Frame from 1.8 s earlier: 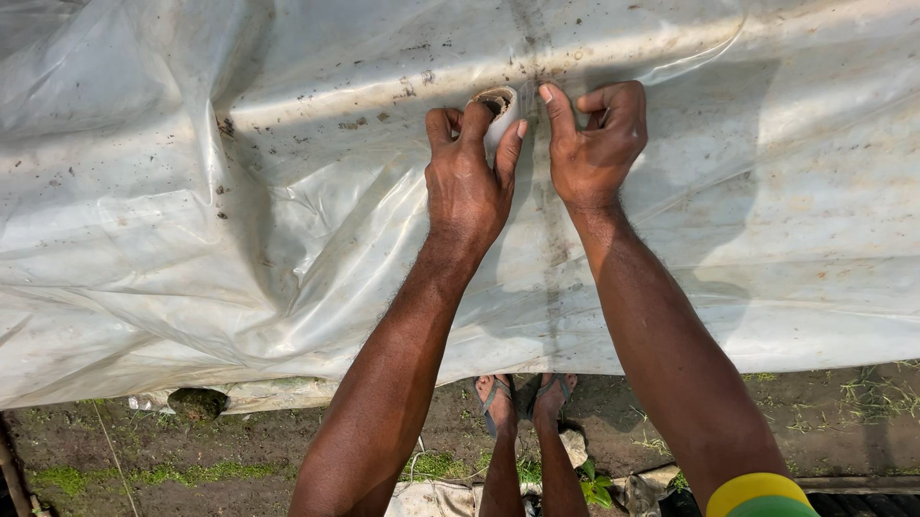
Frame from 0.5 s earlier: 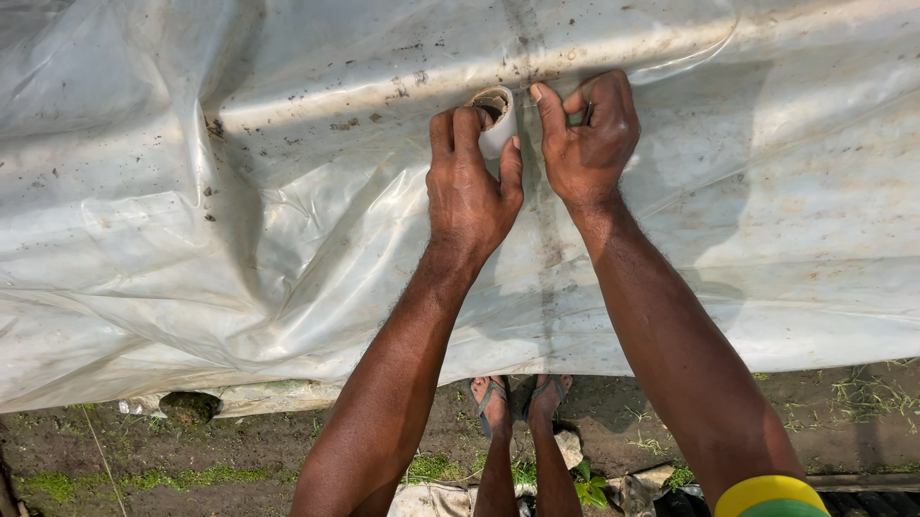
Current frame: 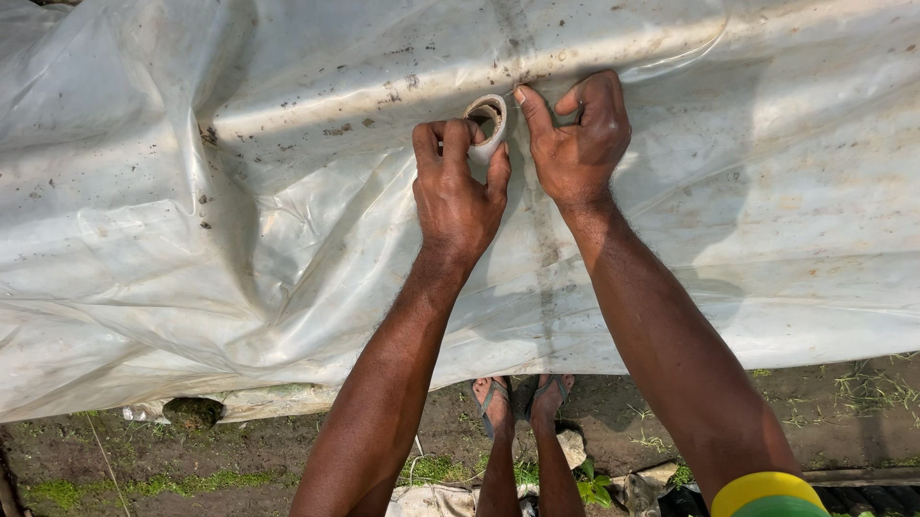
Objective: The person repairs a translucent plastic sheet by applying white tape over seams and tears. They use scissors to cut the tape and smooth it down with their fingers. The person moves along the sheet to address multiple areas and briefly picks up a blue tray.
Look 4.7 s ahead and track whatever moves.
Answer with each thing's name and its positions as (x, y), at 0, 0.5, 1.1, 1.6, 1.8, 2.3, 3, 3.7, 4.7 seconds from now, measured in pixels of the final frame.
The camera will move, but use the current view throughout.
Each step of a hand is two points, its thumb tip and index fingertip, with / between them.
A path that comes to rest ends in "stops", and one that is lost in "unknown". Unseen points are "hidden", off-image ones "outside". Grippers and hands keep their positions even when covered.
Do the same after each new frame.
white tape roll: (487, 126) (487, 127) (476, 131) (472, 129) (471, 126) (467, 128) (464, 125) stops
pink-handled scissors: hidden hidden (569, 395) (585, 503) (578, 439) (539, 262) (508, 191) (505, 177) (507, 172)
left hand: (502, 150)/(476, 133) (503, 144)/(475, 137) (490, 154)/(467, 136) (483, 148)/(458, 120) (480, 147)/(458, 120) (474, 147)/(453, 111) (465, 140)/(451, 101) stops
right hand: (523, 93)/(565, 110) (523, 91)/(569, 115) (548, 379)/(541, 362) outside/(584, 510) (575, 451)/(568, 434) (530, 297)/(514, 251) (508, 224)/(491, 190) (502, 210)/(489, 175) (504, 207)/(489, 176)

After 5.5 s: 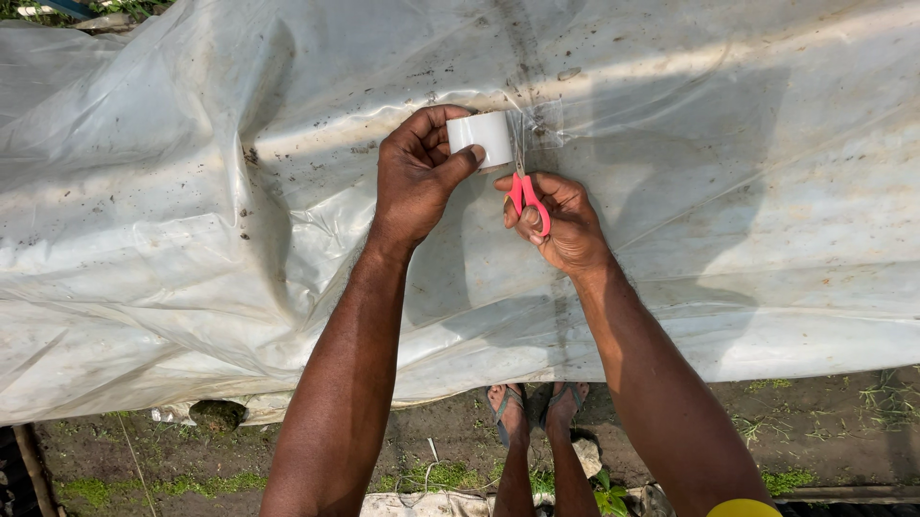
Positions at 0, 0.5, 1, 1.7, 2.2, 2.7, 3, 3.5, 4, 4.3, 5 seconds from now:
white tape roll: (479, 139) (478, 139) (477, 142) (458, 158) (395, 142) (365, 138) (359, 129) stops
pink-handled scissors: (522, 181) (519, 174) (520, 172) (522, 166) (638, 33) (650, 25) (661, 23) (621, 32) (611, 25) (605, 27) (592, 49)
left hand: (477, 150)/(470, 117) (475, 151)/(471, 119) (471, 152)/(473, 117) (436, 168)/(450, 129) (367, 145)/(390, 95) (371, 116)/(373, 98) (383, 112)/(374, 95) (381, 116)/(377, 97) (383, 112)/(379, 95) (385, 114)/(379, 96) (376, 109)/(374, 95)
right hand: (521, 212)/(504, 185) (516, 206)/(502, 179) (514, 204)/(502, 180) (509, 205)/(506, 182) (605, 72)/(643, 23) (580, 85)/outside (577, 85)/outside (559, 137)/(577, 52) (545, 121)/(577, 70) (541, 119)/(574, 85) (541, 113)/(563, 91)

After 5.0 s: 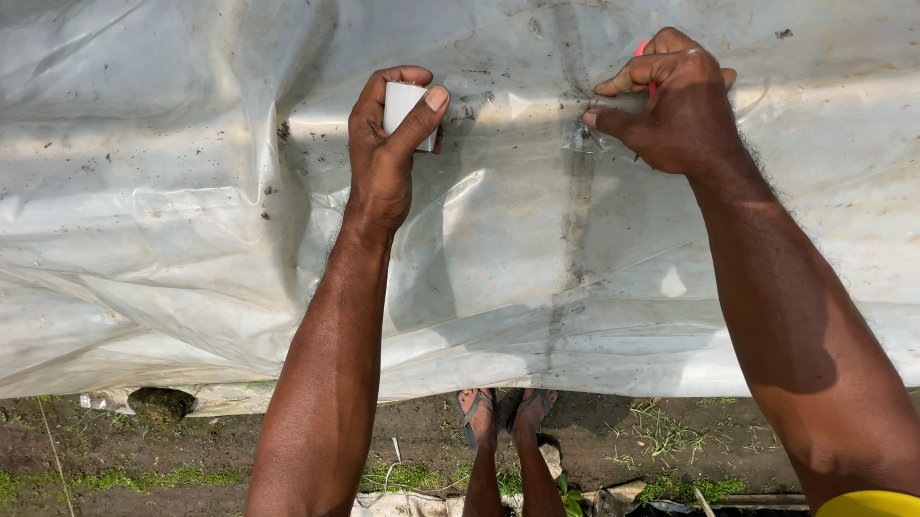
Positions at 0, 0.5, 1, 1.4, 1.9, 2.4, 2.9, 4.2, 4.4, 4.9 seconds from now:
white tape roll: (411, 116) (415, 115) (413, 114) (421, 120) (421, 117) (421, 116) (420, 114) (548, 504) (516, 504) outside
pink-handled scissors: (645, 69) (639, 49) (650, 54) (660, 64) (662, 58) (661, 56) (656, 59) outside outside outside
left hand: (443, 96)/(432, 81) (447, 95)/(434, 78) (449, 99)/(431, 80) (454, 104)/(433, 83) (455, 104)/(435, 83) (456, 103)/(433, 82) (455, 97)/(433, 81) (567, 504)/(555, 478) (536, 505)/(525, 478) outside
right hand: (584, 123)/(609, 105) (581, 134)/(613, 106) (594, 131)/(622, 102) (577, 132)/(627, 97) (586, 130)/(631, 108) (606, 124)/(631, 106) (583, 127)/(628, 107) (569, 511)/outside (539, 514)/outside outside

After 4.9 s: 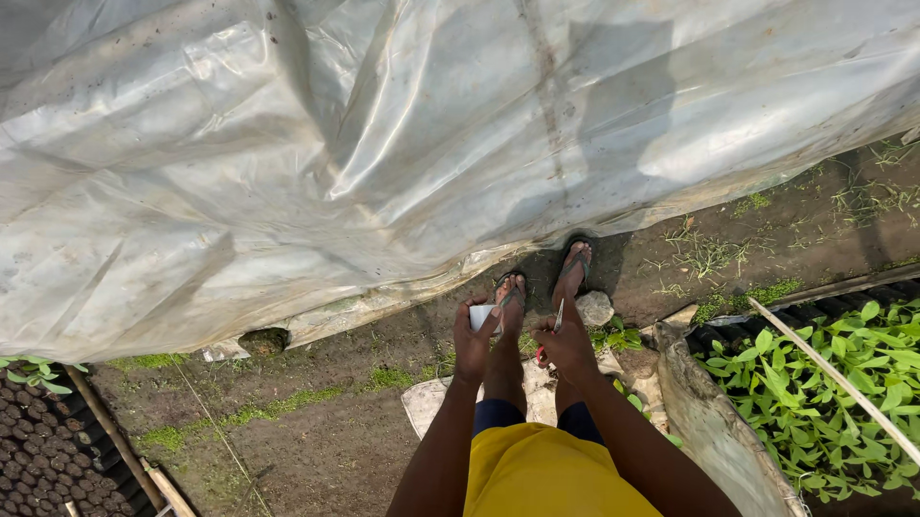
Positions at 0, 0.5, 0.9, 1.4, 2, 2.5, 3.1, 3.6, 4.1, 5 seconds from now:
white tape roll: (483, 317) (466, 308) (471, 265) (494, 247) (570, 268) (596, 285) (644, 298) (696, 313) (714, 334) (617, 345)
pink-handled scissors: (552, 336) (529, 200) (506, 65) (524, 137) (584, 280) (605, 292) (660, 309) (705, 331) (720, 359) (682, 367)
left hand: (495, 312)/(485, 300) (475, 299)/(468, 287) (482, 260)/(473, 246) (503, 242)/(495, 229) (582, 264)/(575, 250) (609, 281)/(600, 269) (662, 296)/(649, 283) (716, 314)/(702, 297) (738, 340)/(721, 321) (639, 345)/(623, 328)
right hand: (538, 331)/(537, 322) (532, 221)/(544, 171) (521, 86)/(520, 10) (535, 158)/(544, 101) (578, 289)/(590, 259) (599, 299)/(609, 271) (652, 310)/(665, 286) (696, 331)/(711, 305) (708, 361)/(728, 335) (671, 374)/(688, 338)

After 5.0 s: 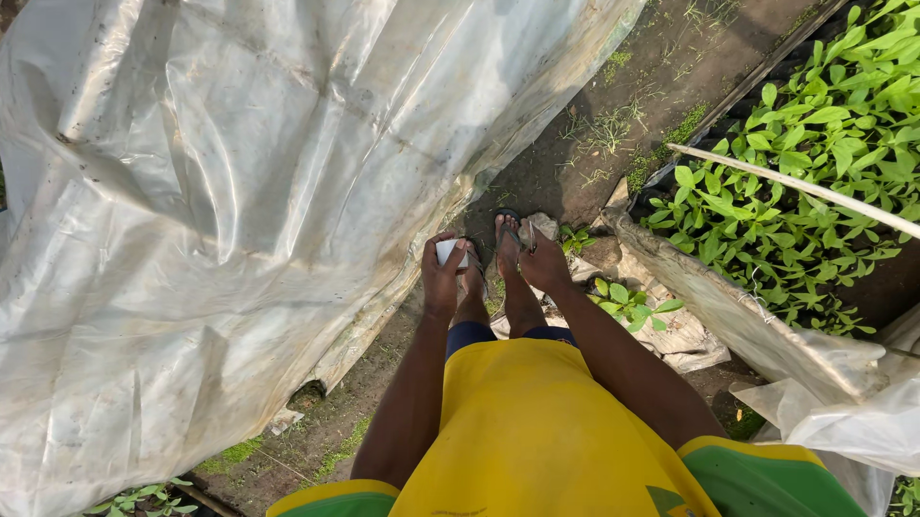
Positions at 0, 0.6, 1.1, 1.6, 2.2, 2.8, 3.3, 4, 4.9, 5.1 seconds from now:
white tape roll: (450, 253) (409, 273) (388, 258) (444, 179) (538, 91) (626, 24) outside outside outside outside
pink-handled scissors: (530, 241) (518, 270) (508, 246) (552, 168) (649, 131) (699, 109) (804, 9) outside outside outside
left hand: (461, 244)/(453, 237) (414, 265)/(412, 254) (395, 251)/(392, 241) (453, 164)/(446, 160) (555, 78)/(541, 77) (649, 8)/(630, 12) outside outside outside outside
right hand: (523, 252)/(525, 216) (511, 279)/(519, 246) (499, 256)/(503, 223) (541, 173)/(544, 141) (635, 137)/(644, 103) (685, 114)/(689, 96) (787, 14)/(783, 1) outside outside outside

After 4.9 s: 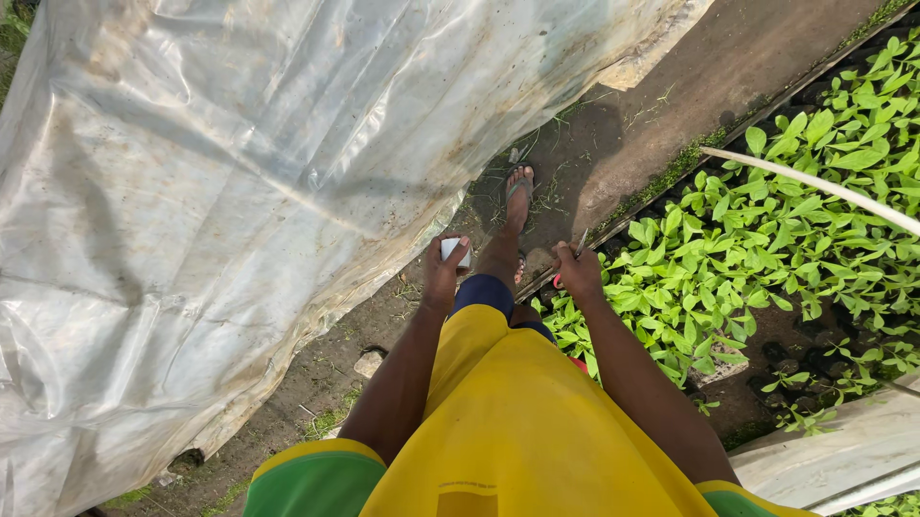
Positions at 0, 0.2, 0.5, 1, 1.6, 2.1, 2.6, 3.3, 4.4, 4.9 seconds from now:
white tape roll: (454, 251) (469, 218) (502, 162) (547, 106) (616, 88) (599, 37) (593, 26) (543, 105) (496, 163) (497, 159)
pink-handled scissors: (572, 258) (598, 229) (638, 183) (693, 117) (684, 89) hidden hidden (532, 116) (530, 111) (529, 103)
left hand: (464, 240)/(460, 236) (479, 207)/(474, 207) (514, 148)/(505, 150) (555, 87)/(545, 93) (621, 75)/(609, 77) (614, 27)/(600, 27) (602, 19)/(597, 18) (546, 104)/(538, 92) (484, 170)/(484, 159) (489, 165)/(484, 157)
right hand: (560, 244)/(554, 251) (585, 221)/(577, 226) (625, 171)/(614, 177) (679, 102)/(668, 110) (673, 94)/(662, 97) (639, 25)/(630, 24) unknown

